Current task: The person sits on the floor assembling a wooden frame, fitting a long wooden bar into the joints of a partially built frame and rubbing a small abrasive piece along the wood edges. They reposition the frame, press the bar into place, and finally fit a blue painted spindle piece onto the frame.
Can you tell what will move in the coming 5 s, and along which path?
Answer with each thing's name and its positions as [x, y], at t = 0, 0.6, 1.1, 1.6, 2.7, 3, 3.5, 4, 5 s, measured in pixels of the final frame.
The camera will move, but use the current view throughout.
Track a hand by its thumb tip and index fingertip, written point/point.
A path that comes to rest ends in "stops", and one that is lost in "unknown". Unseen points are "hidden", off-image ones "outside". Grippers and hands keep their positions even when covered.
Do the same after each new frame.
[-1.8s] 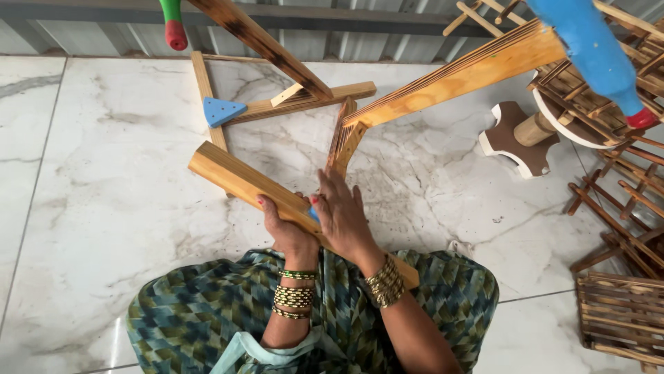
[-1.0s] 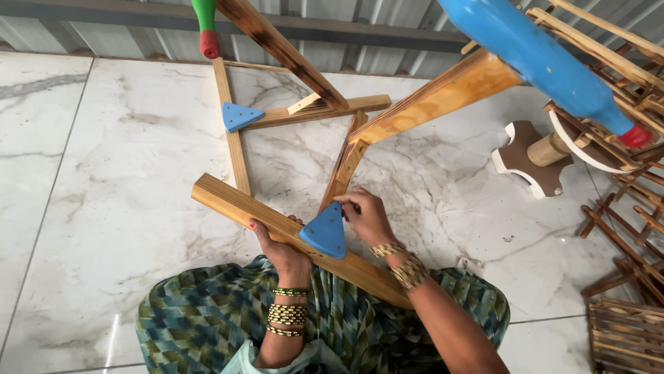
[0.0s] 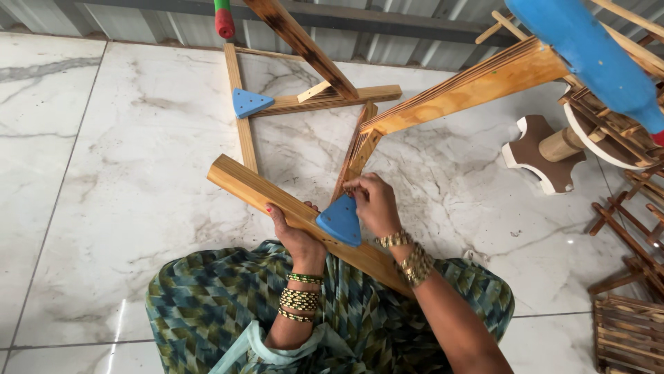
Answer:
small orange-brown rubbing rag: [350, 191] [354, 165] [350, 180] [341, 202] [293, 186] [260, 147] [336, 192] [347, 180] [365, 158]
left hand: [265, 208]/[290, 200] [269, 207]/[294, 200] [281, 205]/[305, 199] [287, 197]/[309, 190] [286, 202]/[302, 186] [277, 197]/[291, 178] [275, 185]/[284, 181] [272, 187]/[283, 185] [263, 190]/[278, 189]
right hand: [357, 188]/[346, 181] [356, 161]/[349, 164] [354, 181]/[345, 185] [340, 205]/[331, 207] [296, 179]/[285, 174] [256, 150]/[246, 142] [339, 193]/[333, 183] [358, 142]/[359, 143] [361, 161]/[361, 150]

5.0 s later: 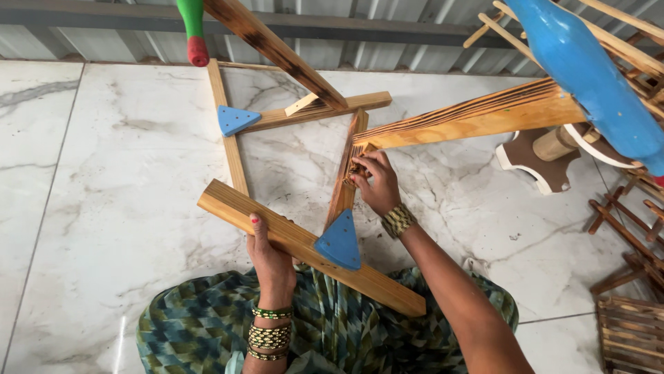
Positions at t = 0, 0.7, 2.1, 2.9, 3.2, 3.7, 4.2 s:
small orange-brown rubbing rag: [357, 172] [335, 173] [354, 193] [342, 206] [347, 233] [341, 246] [351, 271]
right hand: [354, 176]/[352, 164] [338, 178]/[335, 179] [353, 195]/[350, 196] [341, 209]/[335, 213] [348, 234]/[340, 234] [350, 242]/[336, 233] [360, 278]/[351, 270]

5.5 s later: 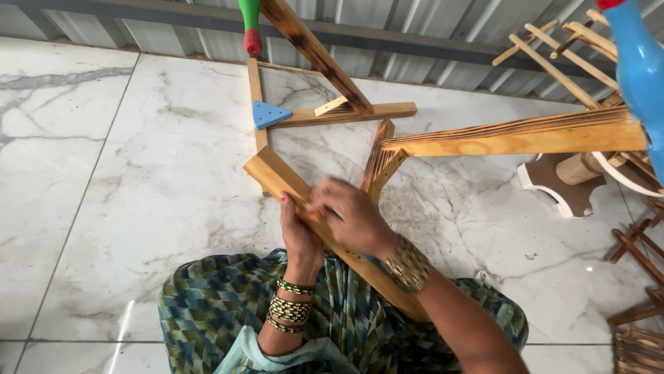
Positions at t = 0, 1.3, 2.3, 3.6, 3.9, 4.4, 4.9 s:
wooden frame with blue spindle handle: [393, 146] [396, 145] [391, 146] [386, 157] [380, 156] stops
small orange-brown rubbing rag: [314, 211] [263, 156] [363, 192] [328, 236] [317, 216] hidden hidden
left hand: [282, 196]/[302, 186] [275, 189]/[317, 169] [261, 201]/[290, 196] [271, 210]/[288, 205] [260, 210]/[289, 205] stops
right hand: [324, 211]/[311, 207] [274, 164]/[266, 157] [375, 191]/[363, 187] [335, 239]/[330, 233] [324, 215]/[321, 211] [332, 209]/[329, 206] [317, 223]/[321, 210]

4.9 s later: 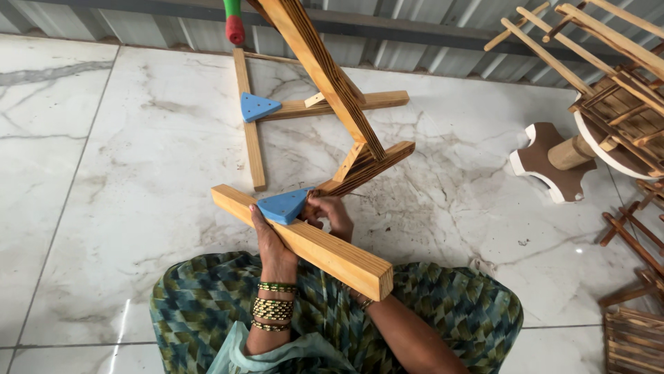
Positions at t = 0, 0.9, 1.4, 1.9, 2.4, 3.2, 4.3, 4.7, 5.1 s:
wooden frame with blue spindle handle: [371, 148] [370, 149] [369, 147] [368, 146] [367, 150] [350, 138] [364, 155] stops
small orange-brown rubbing rag: hidden [344, 245] [305, 225] [361, 280] [364, 279] [341, 149] [375, 171] stops
left hand: [248, 206]/[281, 199] [253, 208]/[274, 202] [256, 206]/[273, 200] [255, 203]/[275, 199] [247, 202]/[265, 198] [238, 205]/[253, 203] [242, 209]/[258, 207] stops
right hand: [310, 217]/[313, 203] [352, 240]/[349, 239] [310, 228]/[302, 229] [376, 272]/[347, 271] [377, 277]/[379, 281] [347, 152]/[343, 144] [375, 169]/[375, 167] [370, 174]/[367, 172] [339, 200]/[339, 200]

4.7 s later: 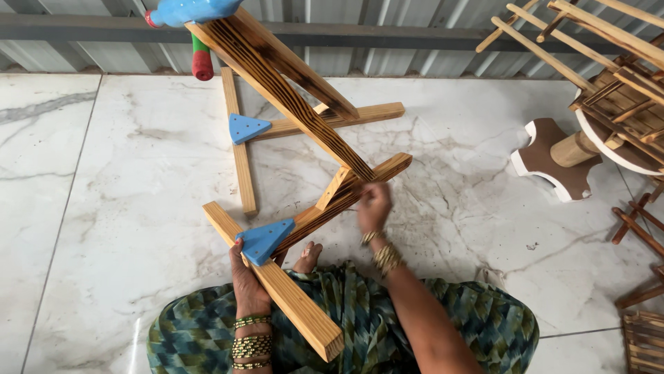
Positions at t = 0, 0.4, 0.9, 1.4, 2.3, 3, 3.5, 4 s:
wooden frame with blue spindle handle: [360, 171] [361, 171] [363, 171] [342, 163] [357, 168] [361, 171] [349, 174] [339, 182]
small orange-brown rubbing rag: [374, 186] [375, 185] [377, 184] [348, 148] [357, 183] [289, 95] [323, 139] [238, 49]
right hand: [368, 190]/[365, 188] [337, 221]/[337, 222] [376, 180]/[376, 176] [347, 153]/[347, 153] [366, 184]/[358, 181] [292, 94]/[289, 90] [321, 141]/[322, 137] [253, 49]/[244, 36]

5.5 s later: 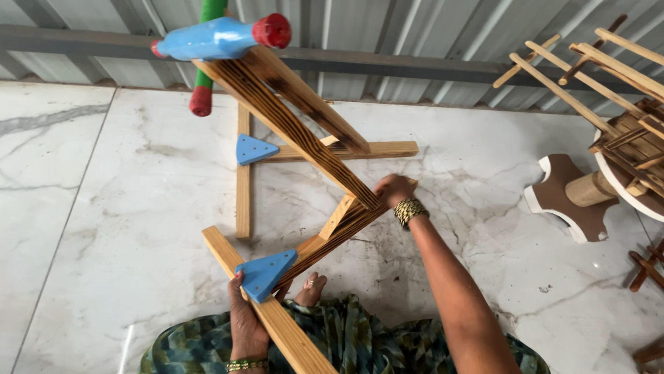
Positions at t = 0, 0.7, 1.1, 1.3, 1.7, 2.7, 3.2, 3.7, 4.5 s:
wooden frame with blue spindle handle: [365, 198] [367, 204] [368, 205] [365, 204] [367, 196] [358, 190] [349, 225] [362, 231] [397, 219]
small orange-brown rubbing rag: [382, 193] [414, 198] [392, 196] [379, 218] [378, 206] [359, 206] [315, 173] [347, 181] hidden
left hand: [236, 273]/[255, 268] [231, 277]/[251, 273] [233, 277]/[249, 272] [232, 276]/[249, 271] [238, 270]/[256, 262] [239, 272]/[259, 265] [225, 284]/[247, 280] [228, 292]/[250, 288] [257, 227]/[260, 215]
right hand: [380, 188]/[378, 192] [418, 191]/[419, 190] [393, 199]/[395, 189] [380, 218]/[379, 210] [381, 207]/[384, 195] [360, 204]/[360, 196] [329, 169]/[316, 159] [353, 187]/[349, 183] [425, 195]/[423, 191]

